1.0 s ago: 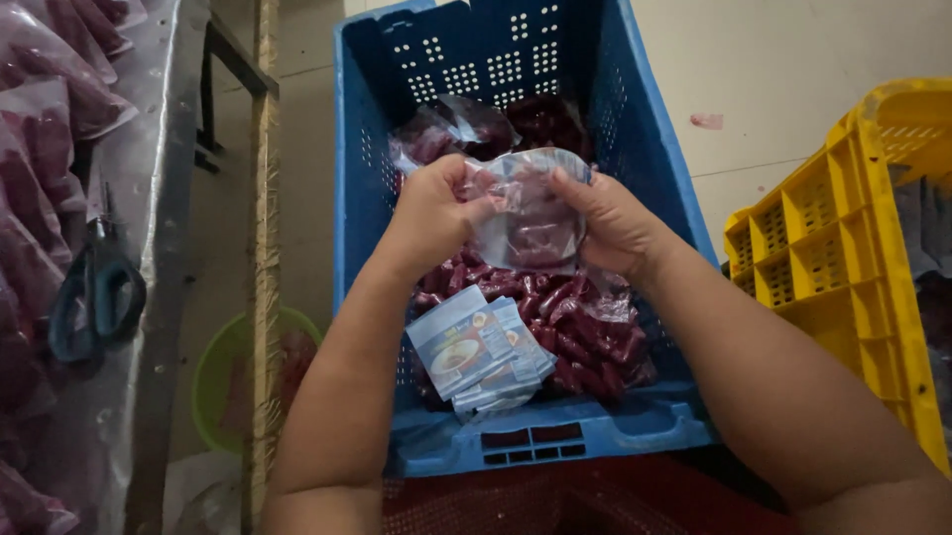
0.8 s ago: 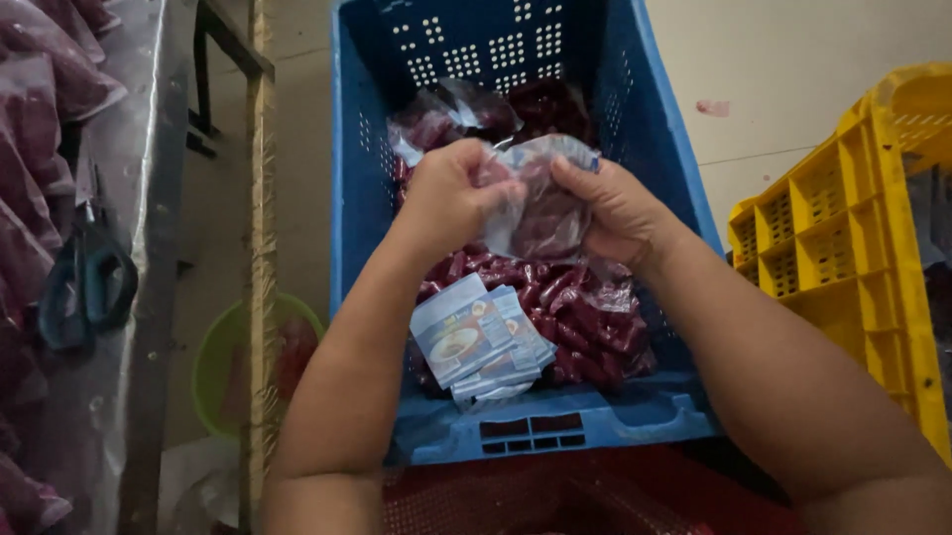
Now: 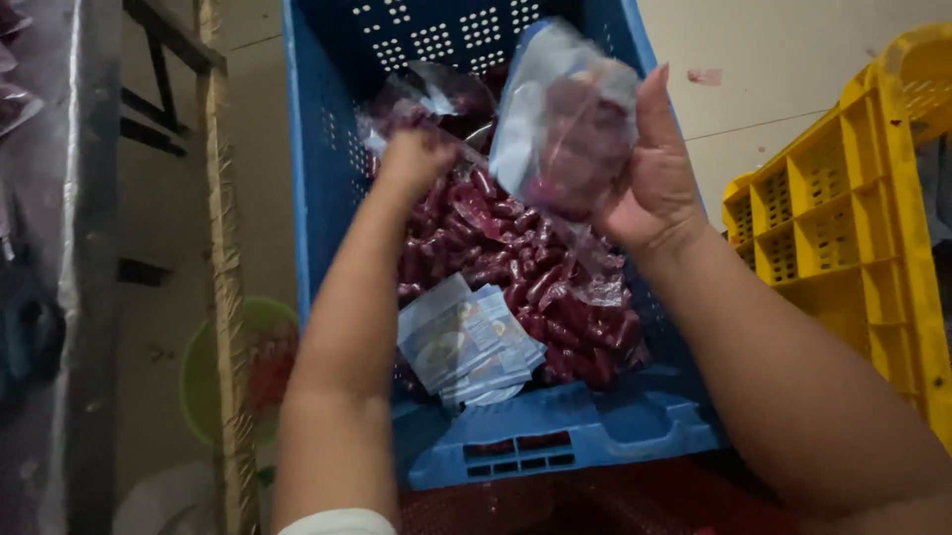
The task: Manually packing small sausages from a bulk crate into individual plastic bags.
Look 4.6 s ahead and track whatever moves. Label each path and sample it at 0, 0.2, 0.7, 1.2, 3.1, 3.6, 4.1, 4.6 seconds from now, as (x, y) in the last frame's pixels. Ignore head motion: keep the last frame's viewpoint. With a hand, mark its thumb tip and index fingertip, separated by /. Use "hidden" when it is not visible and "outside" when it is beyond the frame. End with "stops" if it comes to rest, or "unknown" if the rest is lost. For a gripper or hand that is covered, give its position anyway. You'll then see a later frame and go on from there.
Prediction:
clear plastic bag of sausages with blue label: (565, 126) (548, 143) (537, 152) (518, 183) (555, 154) (538, 169) (426, 109) (471, 47)
small red sausage: hidden hidden (383, 99) (471, 160) hidden hidden hidden hidden
left hand: (451, 144)/(447, 155) (440, 186)/(439, 178) (413, 109)/(397, 86) (503, 157)/(483, 144) unknown
right hand: (659, 74)/(580, 71) (649, 71)/(553, 88) (649, 70)/(536, 90) (542, 136)/(513, 131) (596, 120)/(571, 90) (573, 124)/(542, 136) (675, 80)/(627, 85) (606, 131)/(598, 116)

